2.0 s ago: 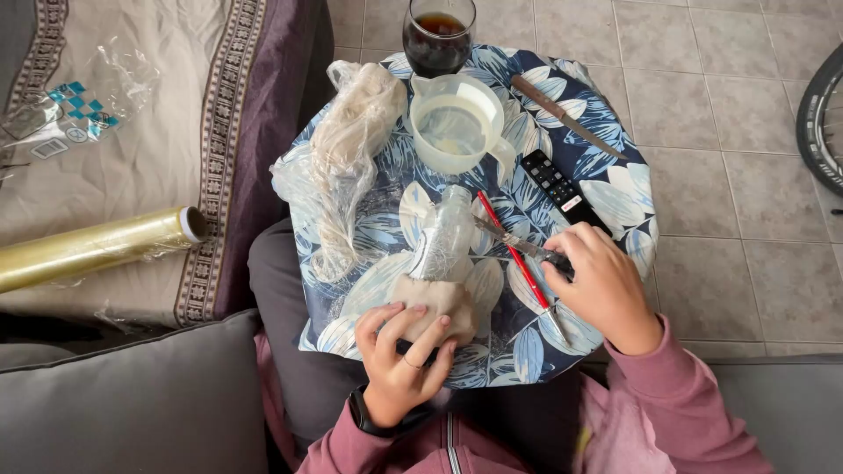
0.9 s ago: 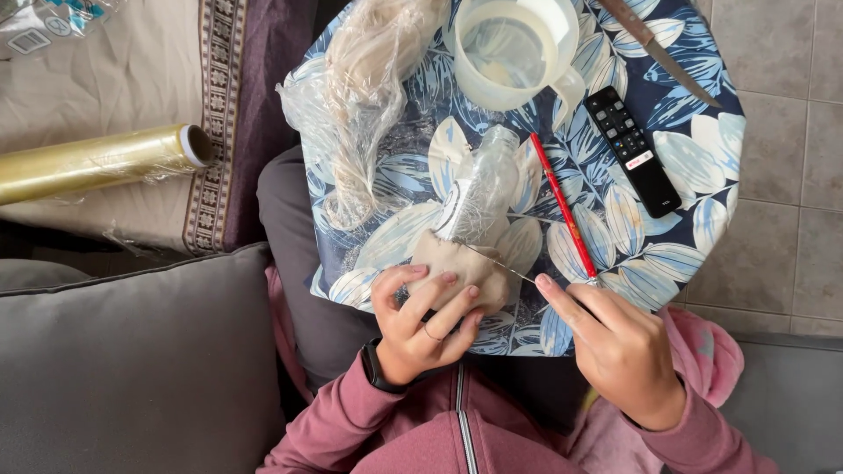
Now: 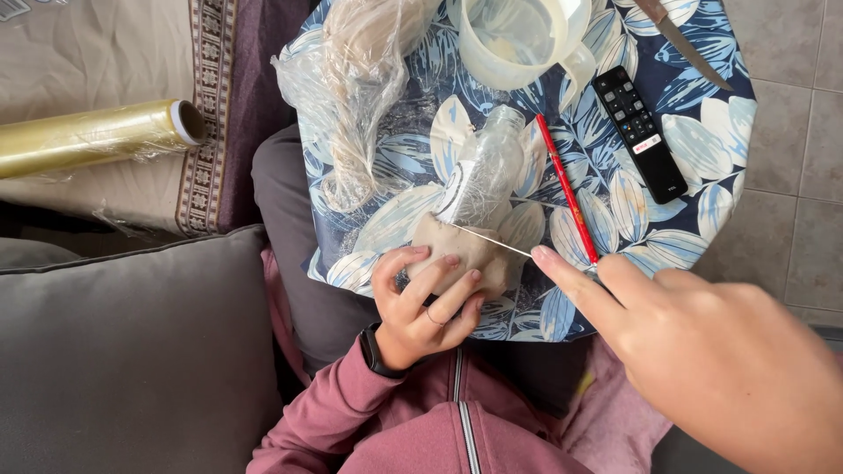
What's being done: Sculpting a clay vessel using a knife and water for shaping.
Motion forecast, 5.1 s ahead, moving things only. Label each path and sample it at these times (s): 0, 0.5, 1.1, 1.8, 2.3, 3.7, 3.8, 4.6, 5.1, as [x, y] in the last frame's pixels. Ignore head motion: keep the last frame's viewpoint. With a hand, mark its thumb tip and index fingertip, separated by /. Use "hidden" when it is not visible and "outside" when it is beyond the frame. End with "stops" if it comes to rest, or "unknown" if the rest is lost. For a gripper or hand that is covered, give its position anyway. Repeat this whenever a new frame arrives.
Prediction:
black-handled serrated knife: [524, 253] [519, 232] [511, 247] [477, 228] [534, 189] [540, 279] [516, 245] [547, 202] [555, 238]
clay vessel: [461, 257] [462, 256] [461, 256] [459, 254] [464, 252] [478, 312] [479, 312] [523, 291] [540, 278]
clear glass bottle: [483, 174] [485, 175] [482, 173] [481, 172] [485, 173] [438, 312] [443, 320] [516, 279] [511, 251]
left hand: [478, 291]/[475, 273] [483, 294]/[480, 275] [483, 292]/[479, 275] [484, 287]/[481, 269] [479, 298]/[475, 264] [471, 338]/[433, 266] [475, 342]/[446, 277] [546, 312]/[538, 237] [499, 294]/[484, 218]
right hand: [635, 317]/[554, 238] [630, 280]/[540, 218] [607, 300]/[526, 239] [570, 263]/[519, 208] [682, 221]/[573, 176] [437, 347]/[504, 268] [442, 326]/[490, 258] [487, 282]/[531, 229] [572, 304]/[554, 235]

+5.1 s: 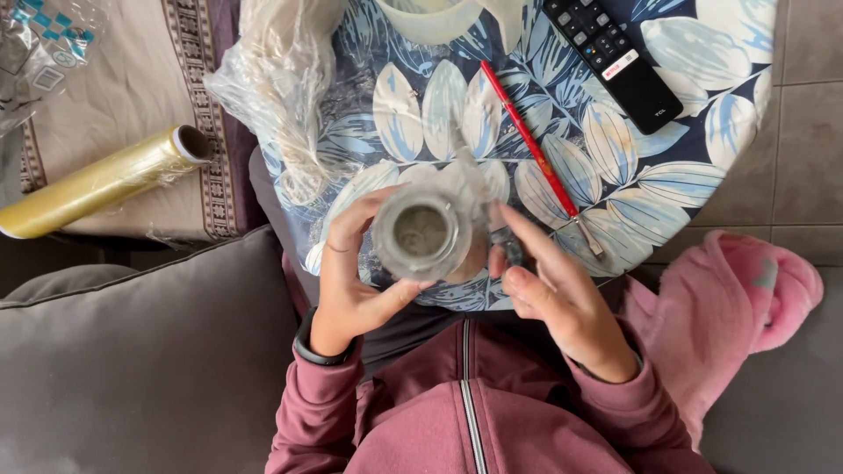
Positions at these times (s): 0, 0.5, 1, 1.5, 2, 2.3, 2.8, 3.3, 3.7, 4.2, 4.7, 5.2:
black-handled serrated knife: [490, 211] [443, 122] [527, 114] outside outside outside outside outside outside [595, 260] [506, 282] [501, 264]
clay vessel: [464, 257] [392, 257] [412, 242] [421, 246] [429, 251] [429, 248] [430, 250] [428, 255] [423, 262] [422, 254] [410, 252] [413, 243]
clear glass bottle: [428, 233] [413, 232] [537, 229] [562, 131] [584, 46] [469, 86] [471, 68] [484, 59] [468, 86] [455, 84] stops
left hand: [429, 278]/[384, 205] [449, 279]/[338, 170] [456, 297]/[370, 174] [454, 308]/[397, 189] [463, 301]/[419, 195] [461, 293]/[420, 195] [462, 299]/[425, 205] [460, 305]/[417, 205] [456, 313]/[439, 258] [408, 354]/[425, 246] [341, 325]/[442, 270] [363, 335]/[442, 269]
right hand: [510, 279]/[495, 207] [374, 302]/[391, 187] [441, 293]/[474, 172] outside [494, 107]/outside [408, 147]/[461, 33] [411, 127]/[460, 30] [427, 107]/outside [422, 128]/outside [630, 281]/[626, 257] [540, 281]/[527, 272] [533, 253]/[520, 249]

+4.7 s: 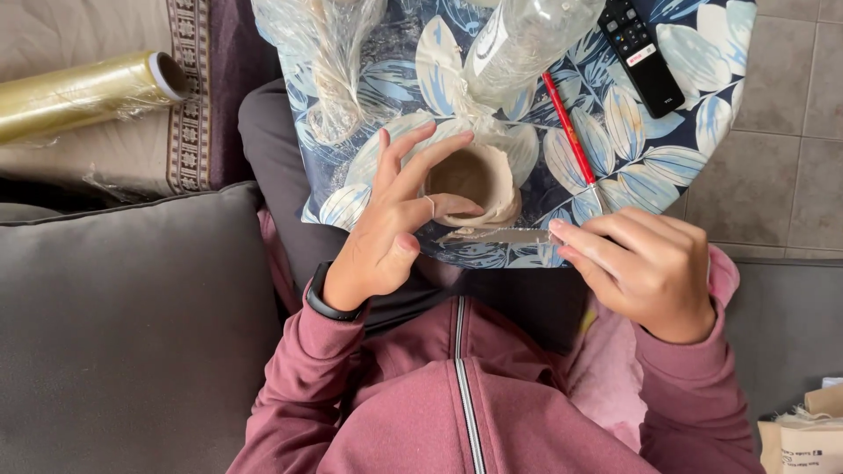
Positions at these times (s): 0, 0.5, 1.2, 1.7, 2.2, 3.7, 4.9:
black-handled serrated knife: [533, 237] [531, 219] [527, 202] [527, 199] [542, 205] [519, 187] [480, 168]
small clay trimming: hidden hidden hidden hidden [472, 209] [402, 116] [411, 121]
left hand: [418, 238]/[481, 218] [436, 252]/[480, 217] [448, 259]/[483, 217] [440, 234]/[485, 213] [463, 218]/[467, 213] [392, 133]/[382, 128] [347, 188]/[419, 123]
right hand: [565, 237]/[558, 226] [560, 211]/[553, 204] [553, 188]/[544, 181] [550, 193]/[546, 183] [574, 203]/[574, 189] [558, 212]/[546, 188] [520, 161]/[498, 161]

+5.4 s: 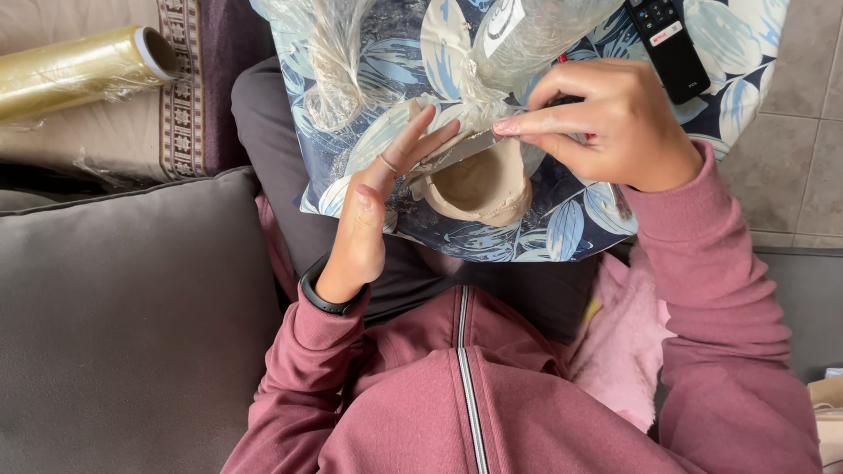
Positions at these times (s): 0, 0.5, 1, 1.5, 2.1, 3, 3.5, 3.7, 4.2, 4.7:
black-handled serrated knife: [482, 141] [481, 137] [482, 135] [488, 133] [535, 112] [531, 162] [553, 144] [548, 142] [562, 132] [590, 157]
clay vessel: [478, 179] [481, 179] [480, 182] [477, 183] [476, 186] [497, 190] stops
left hand: [365, 191]/[432, 113] [378, 190]/[442, 113] [349, 179]/[430, 108] [345, 174]/[426, 106] [417, 183]/[440, 133] [490, 178]/[497, 133] [452, 99]/[468, 88] [473, 100]/[483, 64] [477, 110]/[480, 107] [458, 148]/[494, 107]
right hand: [525, 131]/[505, 129] [524, 124]/[499, 127] [521, 117]/[507, 122] [534, 120]/[513, 120] [574, 115]/[574, 101] [579, 162]/[548, 161] [610, 156]/[577, 152] [606, 155]/[574, 145] [612, 145]/[581, 133] [634, 185]/[634, 164]

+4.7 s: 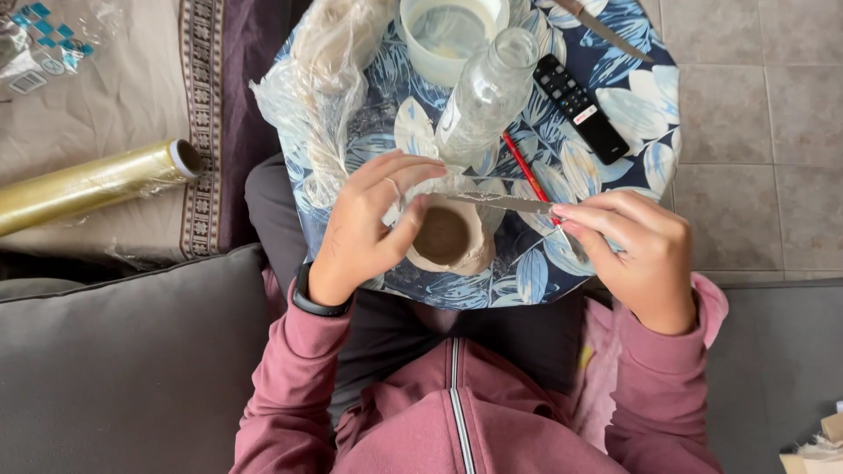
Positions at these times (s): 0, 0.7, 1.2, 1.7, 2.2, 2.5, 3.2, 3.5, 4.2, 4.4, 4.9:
black-handled serrated knife: [529, 205] [553, 221] [534, 202] [412, 207] [419, 191] [418, 197] [417, 206] [389, 213] [421, 258] [430, 240] [449, 261]
clay vessel: [448, 237] [448, 237] [448, 237] [432, 245] [437, 241] [433, 242] [430, 242] [427, 243] [443, 231] [438, 231] [433, 232]
left hand: [419, 206]/[441, 174] [403, 163]/[446, 152] [420, 285]/[417, 169] [471, 270]/[424, 195] [469, 267]/[425, 201] [470, 275]/[426, 203] [484, 300]/[405, 199] [466, 270]/[398, 201] [470, 276]/[407, 201] [496, 289]/[391, 196] [483, 265]/[385, 193]
right hand: [569, 224]/[562, 207] [586, 250]/[580, 215] [460, 294]/[486, 221] [413, 297]/[408, 216] [420, 280]/[427, 201] [437, 279]/[416, 207] [433, 308]/[434, 209] [386, 313]/[424, 226] [430, 346]/[428, 255] [439, 331]/[437, 244] [455, 343]/[457, 262]

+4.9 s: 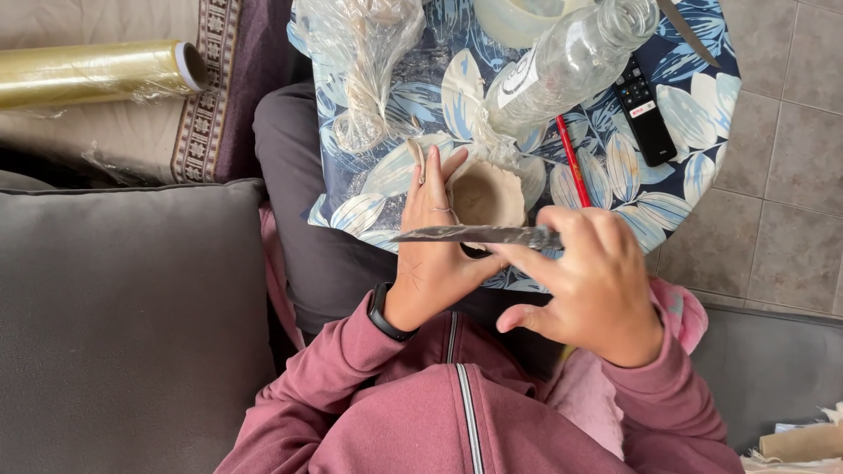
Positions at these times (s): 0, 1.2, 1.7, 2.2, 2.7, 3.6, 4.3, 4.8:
black-handled serrated knife: [494, 234] [546, 174] [572, 165] [534, 176] [601, 209] [562, 220] [563, 216] [564, 210]
clay vessel: [483, 200] [488, 212] [507, 222] [517, 234] [526, 220] stops
left hand: [516, 245]/[436, 148] [469, 264]/[468, 145] [496, 271]/[495, 184] [519, 272]/[481, 190] [510, 219]/[532, 131] [478, 116]/[559, 163] [504, 132]/[560, 161] [504, 126]/[559, 164]
right hand: [492, 322]/[497, 237] [466, 251]/[523, 209] [499, 258]/[542, 197] [536, 240]/[536, 182] [616, 276]/[639, 223] [612, 253]/[584, 214] [625, 258]/[585, 209] [621, 244]/[586, 202]

